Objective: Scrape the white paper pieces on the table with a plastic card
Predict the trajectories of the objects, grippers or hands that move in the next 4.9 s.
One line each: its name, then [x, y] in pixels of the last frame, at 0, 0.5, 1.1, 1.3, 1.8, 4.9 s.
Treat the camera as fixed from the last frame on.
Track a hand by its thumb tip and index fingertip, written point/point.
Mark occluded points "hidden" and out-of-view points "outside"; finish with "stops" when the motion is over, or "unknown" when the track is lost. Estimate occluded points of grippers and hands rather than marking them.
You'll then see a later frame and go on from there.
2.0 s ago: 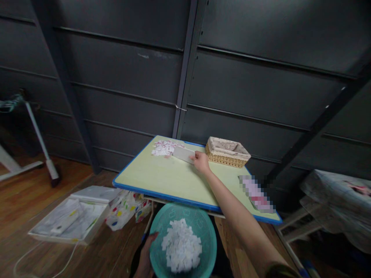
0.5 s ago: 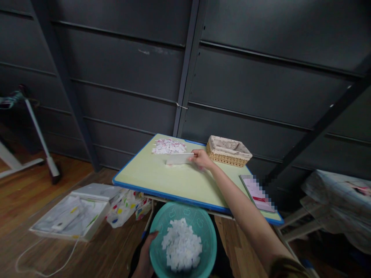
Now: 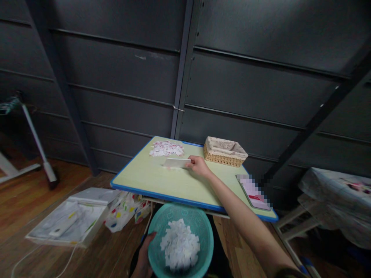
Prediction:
white plastic scraper card: [177, 163] [156, 165] [194, 159] [207, 155] [201, 158] [184, 154]
left hand: [159, 235]/[159, 232] [158, 231]/[160, 227] stops
right hand: [186, 165]/[188, 166] [163, 172]/[161, 172] [201, 166]/[199, 167] [212, 162]/[210, 163] [209, 162]/[207, 165] [191, 154]/[189, 156]

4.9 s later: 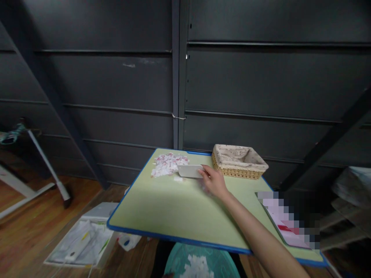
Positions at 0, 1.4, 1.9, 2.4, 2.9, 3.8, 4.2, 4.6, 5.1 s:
white plastic scraper card: [191, 171] [192, 172] [191, 174] [189, 180] [190, 179] [191, 177] [191, 181] [191, 179] [192, 186]
teal plastic basin with paper scraps: hidden outside [194, 277] outside outside stops
small clump of white paper pieces: [178, 179] [178, 179] [178, 179] [178, 192] [180, 200] [180, 200] [179, 204] [179, 203] [179, 206]
right hand: [199, 172]/[196, 173] [200, 171]/[198, 171] [199, 172]/[197, 173] [198, 175]/[195, 174] [198, 175]/[195, 174] [200, 174]/[196, 174] [198, 177]/[196, 175] [199, 176]/[195, 174] [199, 180]/[199, 182]

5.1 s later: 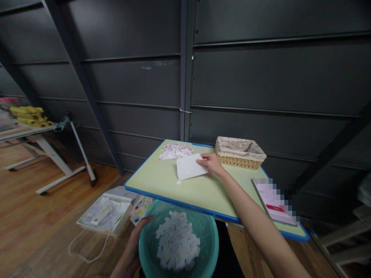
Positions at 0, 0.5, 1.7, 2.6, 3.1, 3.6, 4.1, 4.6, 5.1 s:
white plastic scraper card: [191, 167] [187, 176] [193, 164] [194, 162] [194, 166] [195, 166] [192, 175] [189, 171] [194, 170]
small clump of white paper pieces: [179, 182] [176, 194] hidden hidden hidden hidden hidden hidden hidden
small clump of white paper pieces: hidden hidden [180, 174] [182, 175] [181, 179] [183, 184] [181, 191] hidden hidden
right hand: [197, 162]/[198, 164] [193, 170]/[195, 171] [198, 161]/[197, 161] [200, 159]/[199, 159] [199, 162]/[199, 163] [199, 162]/[200, 163] [196, 168]/[197, 168] stops

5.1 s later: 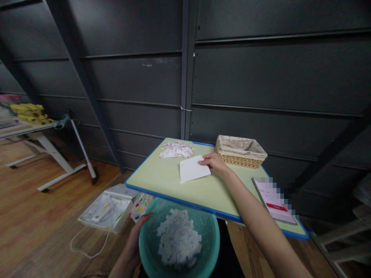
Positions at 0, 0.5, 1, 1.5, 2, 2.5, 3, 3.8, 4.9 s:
white plastic scraper card: [194, 168] [188, 173] [199, 151] [194, 154] [194, 156] [198, 158] [195, 156] [198, 156] [202, 157]
right hand: [198, 165]/[199, 165] [196, 167]/[194, 166] [206, 151]/[205, 154] [202, 156]/[199, 156] [201, 156]/[200, 161] [204, 155]/[204, 158] [201, 156]/[201, 160] [204, 154]/[204, 157] [208, 154]/[207, 156]

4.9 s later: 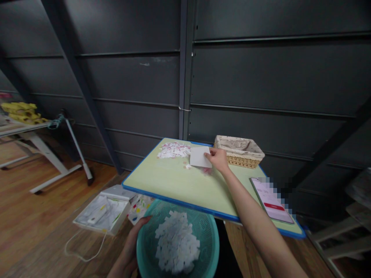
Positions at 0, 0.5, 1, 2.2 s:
white plastic scraper card: [200, 157] [197, 160] [197, 162] [195, 163]
small clump of white paper pieces: [188, 166] [185, 171] [182, 174] [181, 178]
right hand: [206, 154]/[205, 156] [203, 157]/[201, 157] [203, 158]/[202, 159] [201, 159]/[202, 162]

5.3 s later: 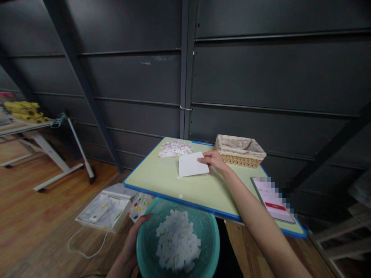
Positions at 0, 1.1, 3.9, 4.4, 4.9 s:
white plastic scraper card: [193, 164] [197, 152] [181, 159] [184, 159] [184, 166]
right hand: [198, 161]/[201, 164] [204, 151]/[204, 154] [190, 155]/[190, 159] [191, 155]/[191, 158] [190, 158]/[192, 161]

